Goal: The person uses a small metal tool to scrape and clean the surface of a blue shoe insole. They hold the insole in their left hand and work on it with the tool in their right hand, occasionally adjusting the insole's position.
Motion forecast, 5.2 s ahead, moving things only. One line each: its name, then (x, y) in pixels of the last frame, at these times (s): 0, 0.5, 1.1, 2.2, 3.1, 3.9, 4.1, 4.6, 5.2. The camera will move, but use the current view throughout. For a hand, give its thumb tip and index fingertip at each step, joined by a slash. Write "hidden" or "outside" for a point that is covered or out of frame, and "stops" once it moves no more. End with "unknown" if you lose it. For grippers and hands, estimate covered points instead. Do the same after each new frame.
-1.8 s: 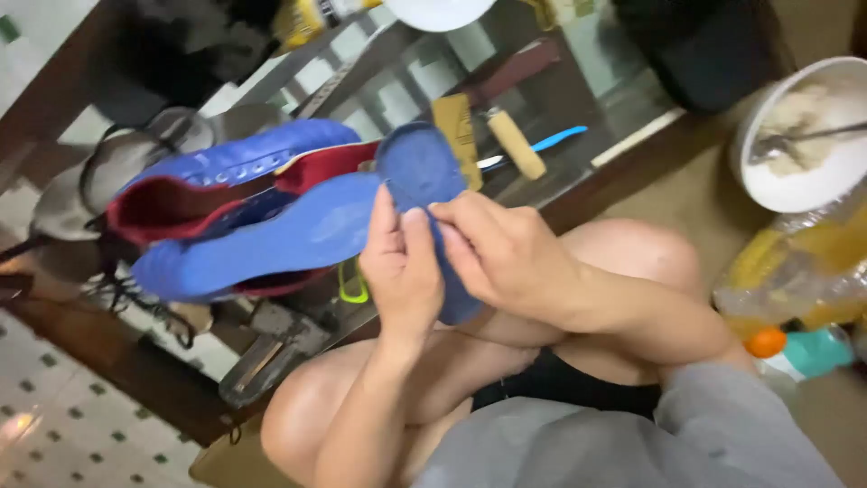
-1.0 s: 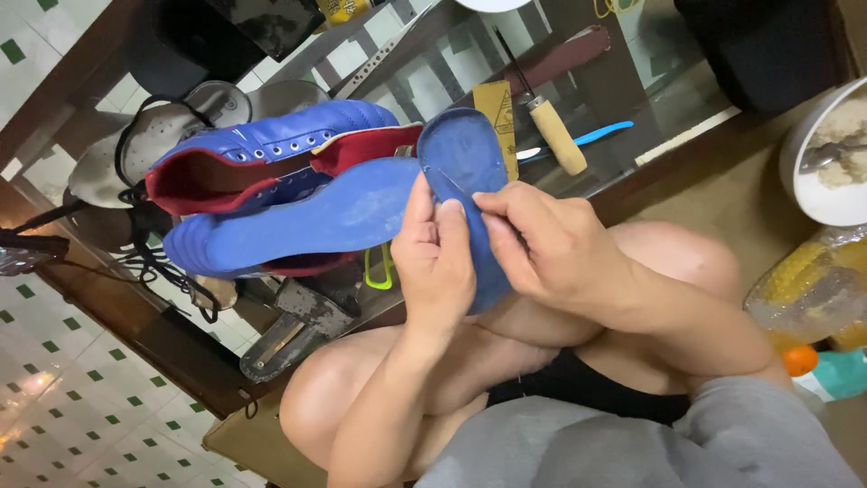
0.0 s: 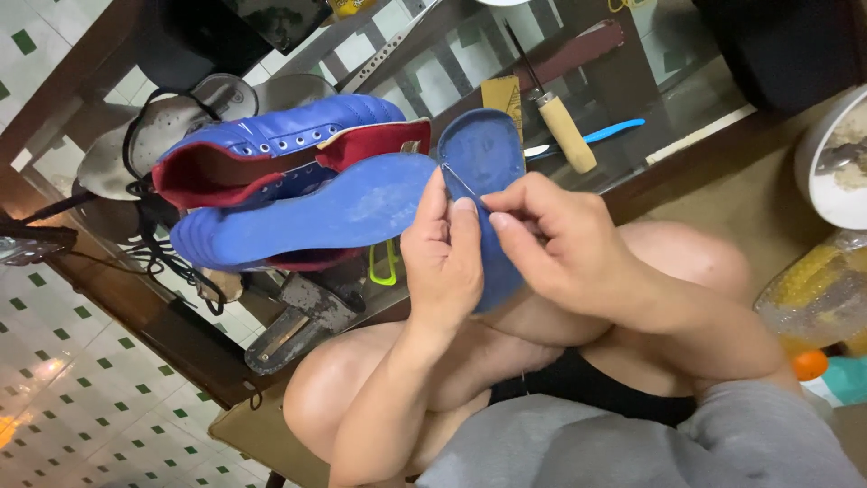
blue shoe insole: (488, 213) (489, 212) (489, 215) (490, 215) (489, 268) (492, 239) (496, 239) (501, 252) (496, 240)
thin hooked awl with darker wooden handle: (485, 207) (495, 194) (554, 255) (490, 190) (628, 148) (551, 172) (526, 190) (514, 267) (502, 225)
left hand: (459, 201)/(458, 150) (458, 211)/(464, 162) (458, 214)/(468, 161) (460, 214)/(469, 163) (462, 256)/(490, 215) (467, 234)/(483, 215) (478, 229)/(482, 204) (479, 228)/(483, 212) (474, 222)/(480, 208)
right hand: (502, 217)/(484, 205) (514, 216)/(497, 190) (530, 213)/(509, 204) (508, 215)/(488, 198) (584, 173)/(564, 165) (567, 183)/(559, 167) (540, 201)/(527, 185) (541, 297)/(525, 264) (519, 254)/(510, 230)

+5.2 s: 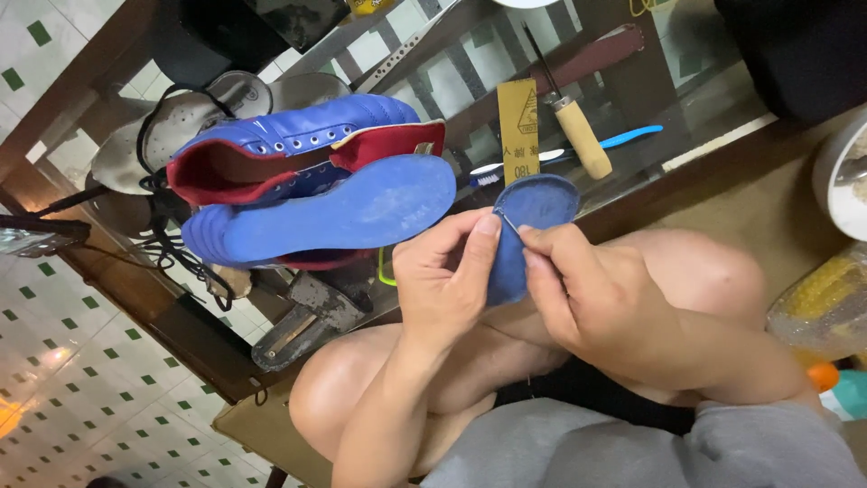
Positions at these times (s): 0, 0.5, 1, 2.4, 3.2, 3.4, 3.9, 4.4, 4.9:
blue shoe insole: (512, 247) (507, 243) (512, 241) (511, 232) (533, 250) (532, 260) (528, 261) (519, 246) (513, 236)
thin hooked awl with darker wooden handle: (519, 232) (518, 228) (522, 222) (553, 193) (555, 181) (556, 178) (663, 91) (614, 136) (564, 181)
left hand: (490, 228)/(497, 214) (487, 229)/(494, 216) (489, 226)/(496, 213) (490, 217)/(491, 194) (511, 222)/(521, 197) (506, 218)/(518, 196) (507, 226)/(512, 205) (494, 221)/(496, 194) (491, 218)/(489, 195)
right hand: (536, 262)/(527, 237) (532, 255)/(527, 231) (534, 250)/(529, 225) (522, 209)/(523, 187) (518, 189)/(519, 198) (523, 181)/(528, 205) (633, 55)/(620, 86) (605, 162)/(610, 145) (525, 224)/(510, 190)

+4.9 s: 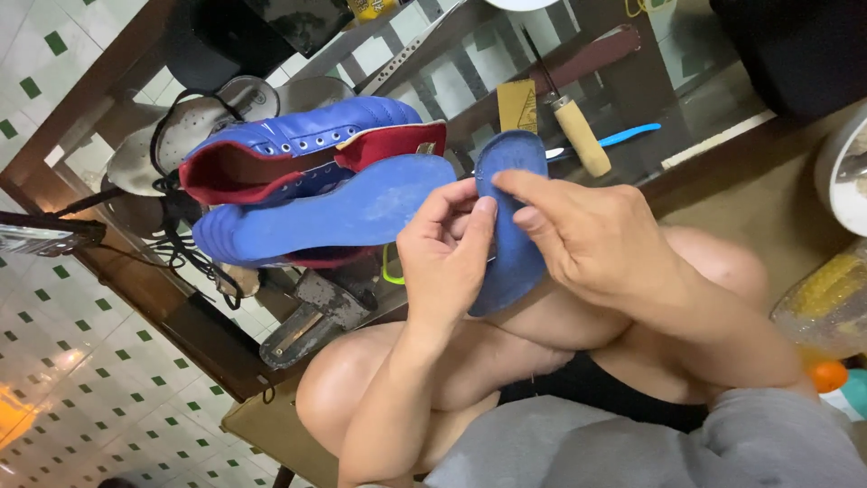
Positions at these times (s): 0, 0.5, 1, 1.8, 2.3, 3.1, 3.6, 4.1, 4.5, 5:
blue shoe insole: (509, 228) (506, 226) (505, 229) (495, 238) (500, 243) (494, 234) (498, 225) (498, 227) (499, 232) (501, 245)
thin hooked awl with darker wooden handle: (556, 169) (506, 214) (508, 215) (633, 68) (632, 63) (630, 55) stops
dark-bladed tool with pale wooden handle: (561, 103) (561, 103) (561, 103) (561, 103) (561, 103) (519, 206) (518, 212) (506, 204) stops
left hand: (487, 210)/(486, 188) (483, 217)/(478, 197) (485, 216)/(482, 205) (463, 206)/(466, 200) (470, 211)/(470, 206) (467, 210)/(468, 201) (472, 212)/(470, 199) (476, 210)/(478, 188) (476, 214)/(485, 192) (480, 210)/(488, 192)
right hand: (520, 213)/(505, 180) (528, 243)/(516, 214) (528, 238)/(521, 225) (644, 91)/(641, 62) (589, 42)/(593, 38) (530, 225)/(521, 207) (529, 218)/(513, 197) (522, 221)/(510, 192) stops

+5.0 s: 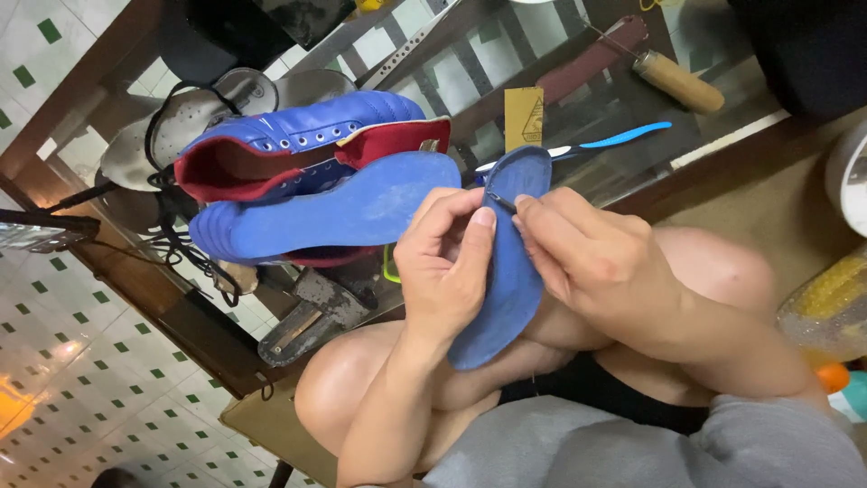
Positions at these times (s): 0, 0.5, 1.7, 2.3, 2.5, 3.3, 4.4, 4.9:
blue shoe insole: (508, 255) (515, 259) (538, 241) (536, 244) (533, 239) (531, 235) (522, 244) (533, 244)
dark-bladed tool with pale wooden handle: (516, 209) (524, 214) (549, 217) (547, 210) (545, 206) (543, 205) (530, 197) (541, 198)
left hand: (487, 219)/(496, 201) (492, 225)/(488, 176) (509, 242)/(508, 187) (508, 241)/(507, 186) (505, 239)/(504, 183) (508, 236)/(501, 177) (497, 229)/(488, 171) (500, 231)/(492, 172)
right hand: (529, 232)/(518, 203) (534, 231)/(525, 208) (564, 205)/(565, 207) (555, 194)/(564, 201) (548, 197)/(555, 196) (544, 192)/(552, 192) (531, 191)/(538, 187) (544, 196)/(546, 194)

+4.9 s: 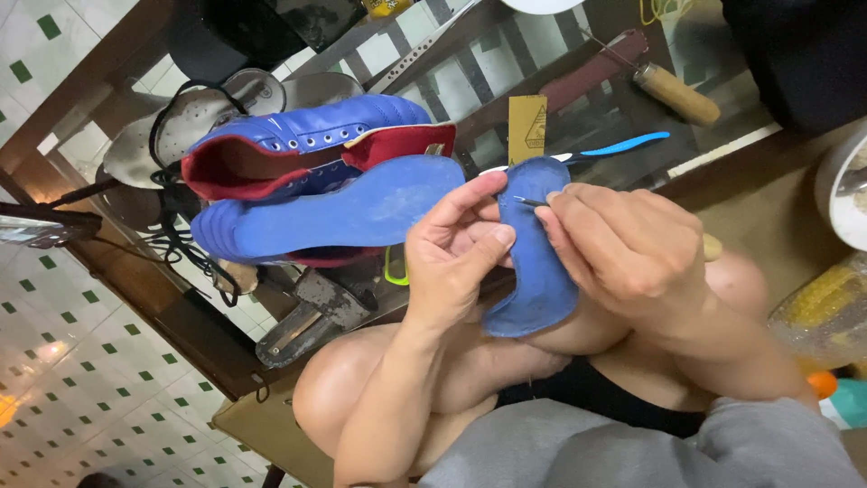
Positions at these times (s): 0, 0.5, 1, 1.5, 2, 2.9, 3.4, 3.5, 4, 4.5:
left hand: (505, 237)/(498, 179) (506, 235)/(499, 177) (504, 232)/(493, 176) (504, 233)/(496, 178) (501, 229)/(486, 175) (502, 231)/(460, 208) stops

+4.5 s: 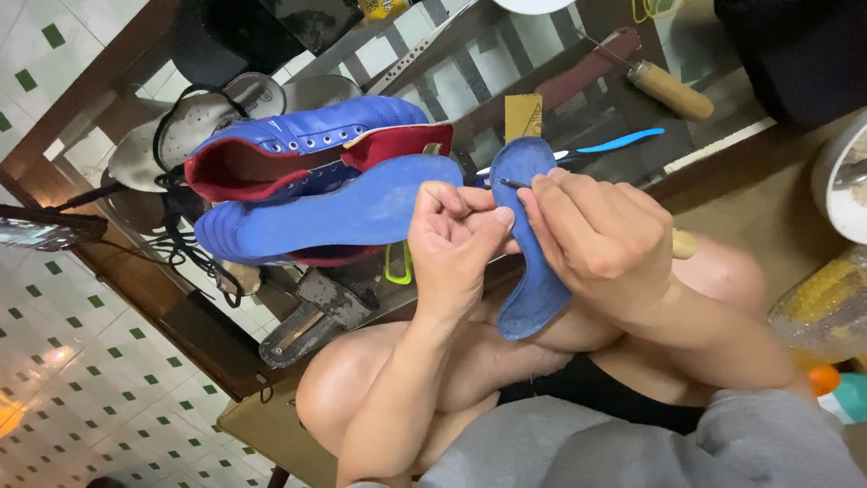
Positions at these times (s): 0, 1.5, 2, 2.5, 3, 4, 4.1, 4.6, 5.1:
dark-bladed tool with pale wooden handle: (531, 188) (530, 200) (531, 199) (528, 192) (562, 228) (541, 212) (563, 194) (545, 202) (527, 209)
left hand: (497, 220)/(457, 208) (496, 222)/(455, 207) (496, 224)/(454, 209) (498, 223)/(456, 209) (495, 225)/(454, 212) (502, 228)/(464, 208) (507, 228)/(460, 206) (498, 231)/(455, 200) (497, 224)/(467, 183)
right hand: (535, 186)/(538, 181) (538, 197)/(540, 196) (538, 199)/(542, 191) (528, 190)/(533, 180) (515, 196)/(525, 172) (519, 180)/(518, 175) (544, 159)/(541, 154) (537, 136)/(603, 68) (534, 213)/(528, 197)

